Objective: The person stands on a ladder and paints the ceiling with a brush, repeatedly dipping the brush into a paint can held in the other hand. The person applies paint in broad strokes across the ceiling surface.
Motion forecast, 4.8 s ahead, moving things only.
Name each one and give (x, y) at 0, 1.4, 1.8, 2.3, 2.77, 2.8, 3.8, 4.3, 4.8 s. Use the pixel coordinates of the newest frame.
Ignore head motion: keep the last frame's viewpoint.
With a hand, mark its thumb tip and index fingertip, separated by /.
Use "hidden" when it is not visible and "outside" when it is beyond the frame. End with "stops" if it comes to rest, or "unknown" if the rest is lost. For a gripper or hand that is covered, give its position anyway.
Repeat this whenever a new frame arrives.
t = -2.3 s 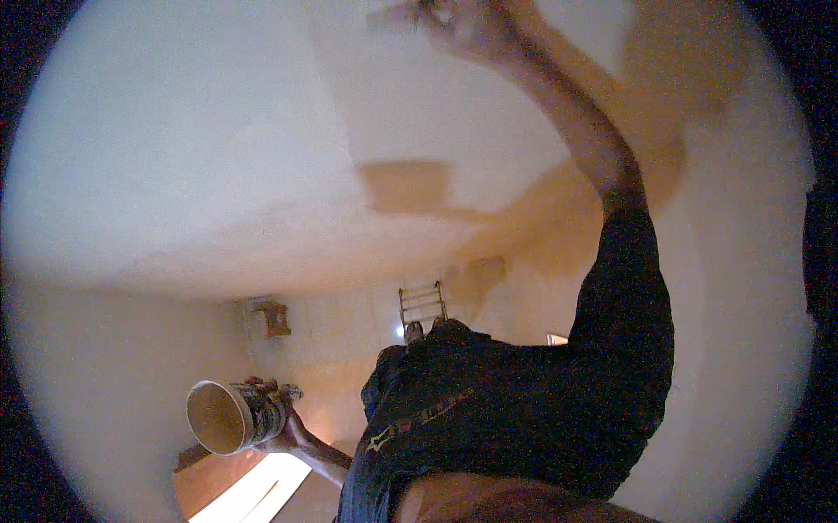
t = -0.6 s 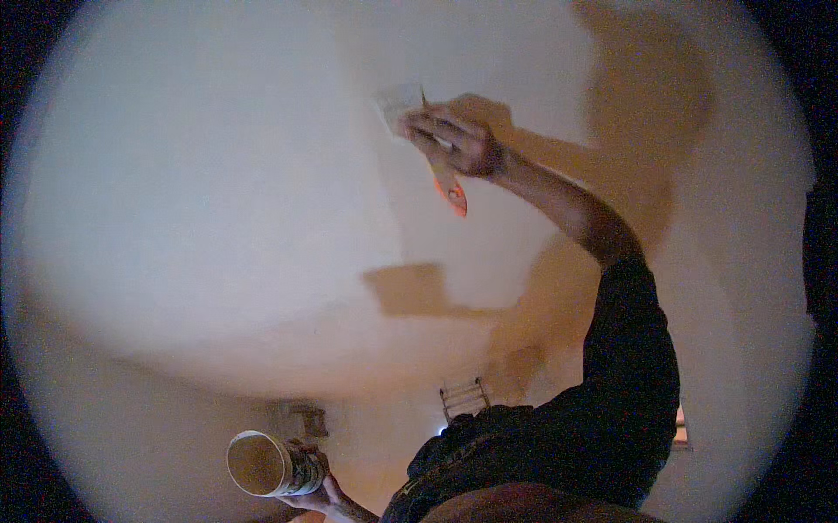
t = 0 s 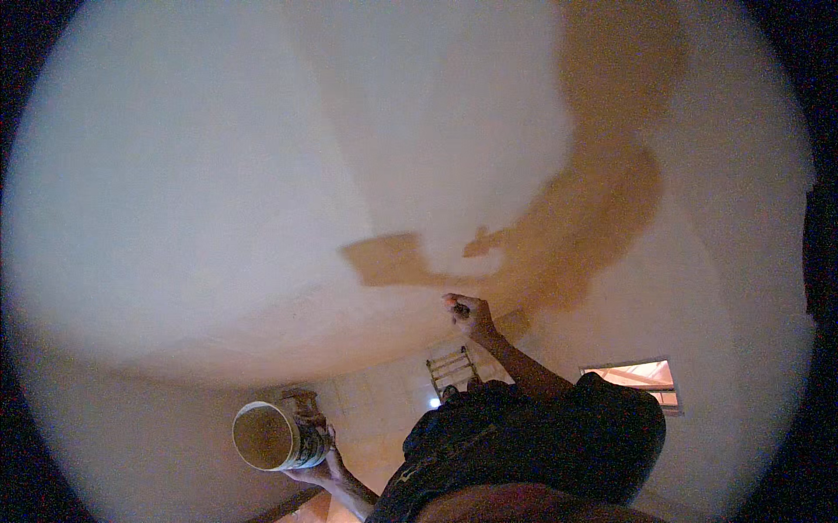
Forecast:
white Avitex paint can: (280, 438) (283, 439) (288, 432) (293, 430) (291, 427) (291, 428) (291, 417) (297, 412) (293, 419)
paintbrush with orange-tipped handle: (457, 307) (441, 174) (448, 254) (467, 74) (457, 228) (462, 218) (572, 103) (505, 200) (545, 124)
left hand: (275, 464)/(279, 426) (281, 456)/(286, 417) (283, 453)/(294, 414) (288, 451)/(300, 401) (288, 450)/(298, 405) (289, 448)/(299, 403) (304, 434)/(304, 390) (288, 433)/(308, 385) (289, 442)/(306, 392)
right hand: (449, 309)/(446, 296) (442, 202)/(454, 165) (450, 261)/(452, 253) (452, 109)/(461, 58) (460, 245)/(460, 208) (465, 236)/(466, 199) (567, 128)/(565, 108) (508, 210)/(504, 190) (557, 133)/(544, 151)

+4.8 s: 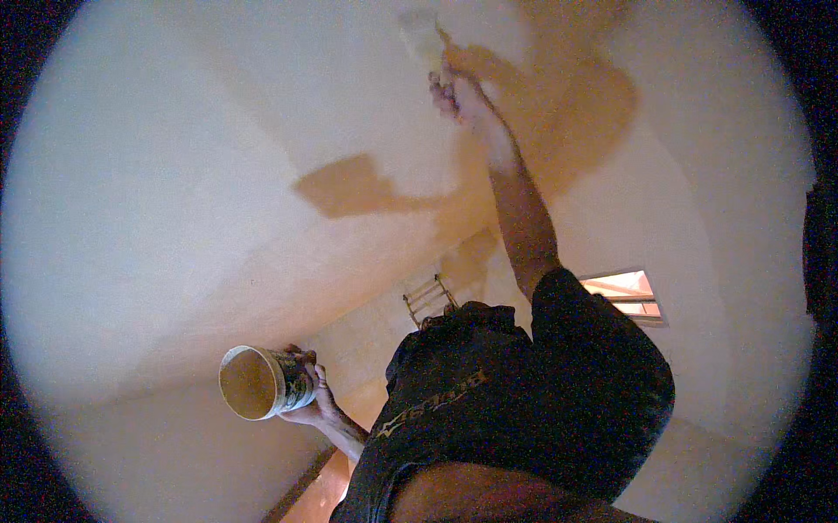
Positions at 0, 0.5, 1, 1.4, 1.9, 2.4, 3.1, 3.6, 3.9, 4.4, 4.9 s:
white Avitex paint can: (266, 382) (261, 385) (261, 378) (264, 373) (260, 384) (267, 385) (271, 360) (270, 359) (275, 359) (275, 355) (272, 364)
paintbrush with orange-tipped handle: (432, 55) (438, 73) (444, 90) (448, 103) (389, 113) outside outside (409, 103) outside outside (468, 25)
left hand: (268, 404)/(270, 354) (265, 400)/(268, 357) (262, 395)/(269, 350) (264, 389)/(270, 344) (262, 403)/(264, 361) (262, 406)/(269, 357) (265, 384)/(273, 336) (266, 384)/(270, 337) (271, 381)/(276, 334) (268, 372)/(277, 330) (270, 385)/(273, 337)
right hand: (446, 60)/(435, 80) (450, 12)/(436, 27) (460, 31)/(452, 45) (450, 111)/(458, 109) (382, 127)/(381, 141) (409, 10)/(403, 32) outside (416, 100)/(426, 130) outside outside (486, 30)/(476, 14)

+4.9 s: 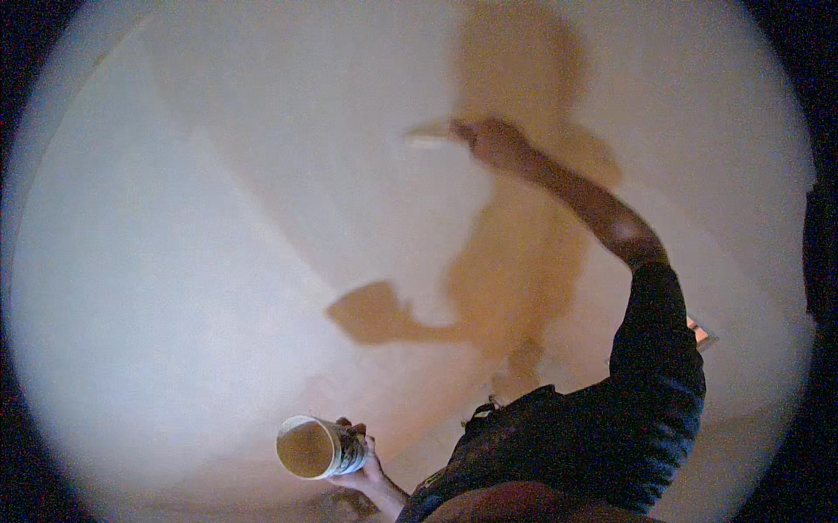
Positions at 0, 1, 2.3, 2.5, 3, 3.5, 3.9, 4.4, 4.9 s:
white Avitex paint can: (321, 447) (316, 428) (325, 442) (322, 439) (279, 407) (265, 427) (292, 422) (291, 407) (294, 406)
paintbrush with orange-tipped handle: (443, 135) (401, 73) hidden hidden hidden outside hidden hidden hidden
left hand: (318, 465)/(322, 423) (315, 446)/(317, 407) (316, 460)/(318, 412) (311, 459)/(310, 408) (282, 435)/(268, 366) (263, 447)/(261, 396) (289, 449)/(293, 398) (286, 434)/(288, 386) (286, 432)/(298, 387)
right hand: (456, 134)/(446, 123) (411, 83)/(402, 69) outside outside outside outside outside outside outside

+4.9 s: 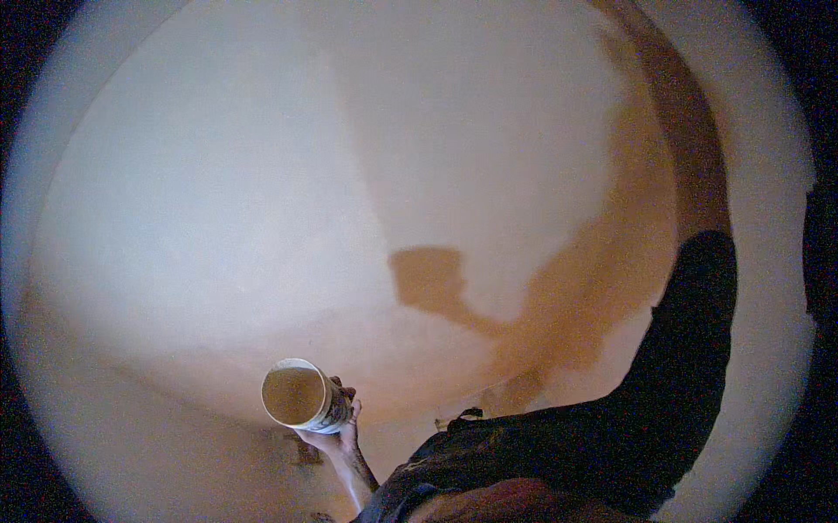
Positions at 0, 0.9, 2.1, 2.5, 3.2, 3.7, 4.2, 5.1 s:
white Avitex paint can: (304, 396) (318, 405) (322, 411) (325, 411) (329, 401) (341, 390) (332, 383) (204, 378)
paintbrush with orange-tipped handle: hidden (394, 212) (278, 416) (262, 395) (323, 358) (356, 343) (354, 339) (154, 230)
left hand: (288, 416)/(314, 380) (295, 431)/(315, 393) (278, 422)/(307, 393) (282, 421)/(308, 393) (285, 418)/(312, 390) (298, 406)/(321, 381) (287, 399)/(310, 376) (175, 416)/(189, 366)
right hand: outside (413, 236)/(398, 209) (293, 406)/(292, 397) (261, 402)/(266, 378) (328, 331)/(345, 313) (361, 334)/(358, 315) (355, 340)/(358, 324) (138, 259)/(159, 206)

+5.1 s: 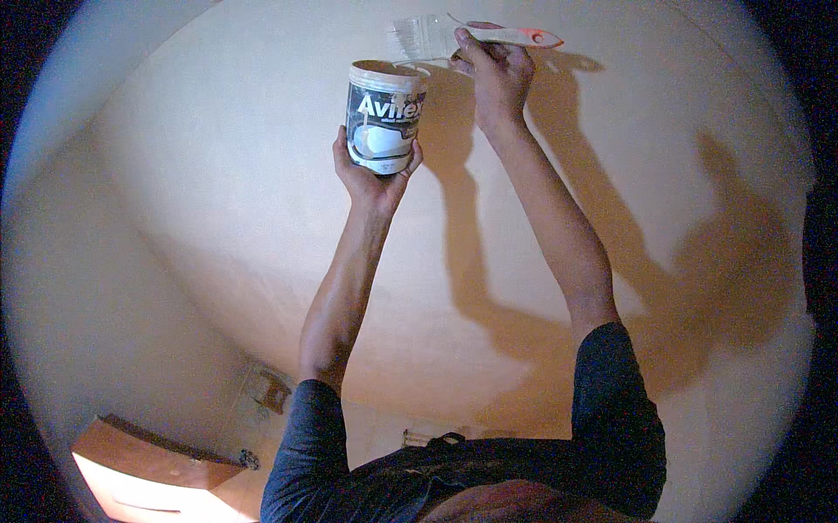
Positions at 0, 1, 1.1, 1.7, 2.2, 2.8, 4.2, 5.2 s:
white Avitex paint can: (385, 118) (376, 72) (375, 72) (373, 67) (373, 66) (375, 73) (368, 77) hidden
paintbrush with orange-tipped handle: (465, 37) (380, 6) (380, 5) outside outside outside hidden hidden
left hand: (341, 129)/(378, 110) (329, 85)/(369, 66) (328, 84)/(368, 66) (327, 79)/(369, 59) (327, 77)/(372, 60) (332, 89)/(368, 68) (327, 97)/(359, 71) unknown
right hand: (458, 37)/(466, 34) (385, 40)/(378, 33) (385, 38)/(379, 31) outside outside outside outside outside

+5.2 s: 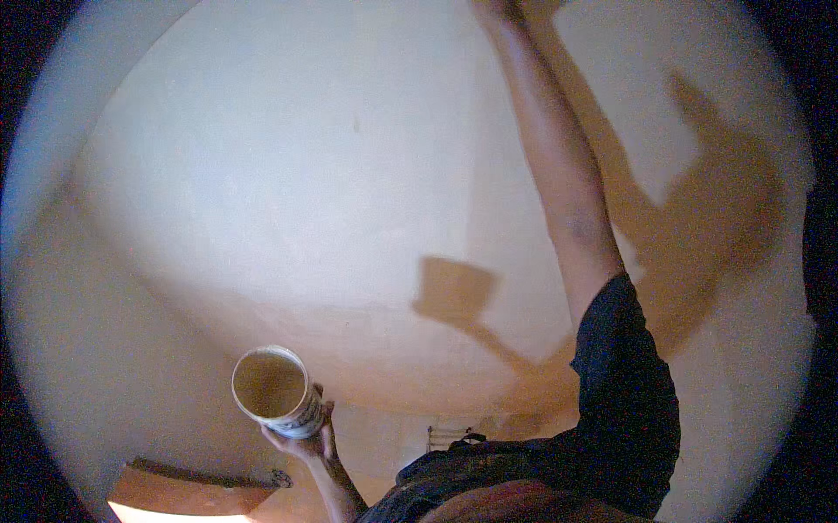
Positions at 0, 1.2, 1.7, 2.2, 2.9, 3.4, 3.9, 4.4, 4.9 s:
white Avitex paint can: hidden hidden hidden hidden hidden hidden (332, 510) (292, 502) (288, 487)
paintbrush with orange-tipped handle: hidden outside outside outside (212, 3) (362, 28) (491, 87) (457, 73) (424, 61)
right hand: outside outside outside outside (223, 24)/(217, 13) unknown

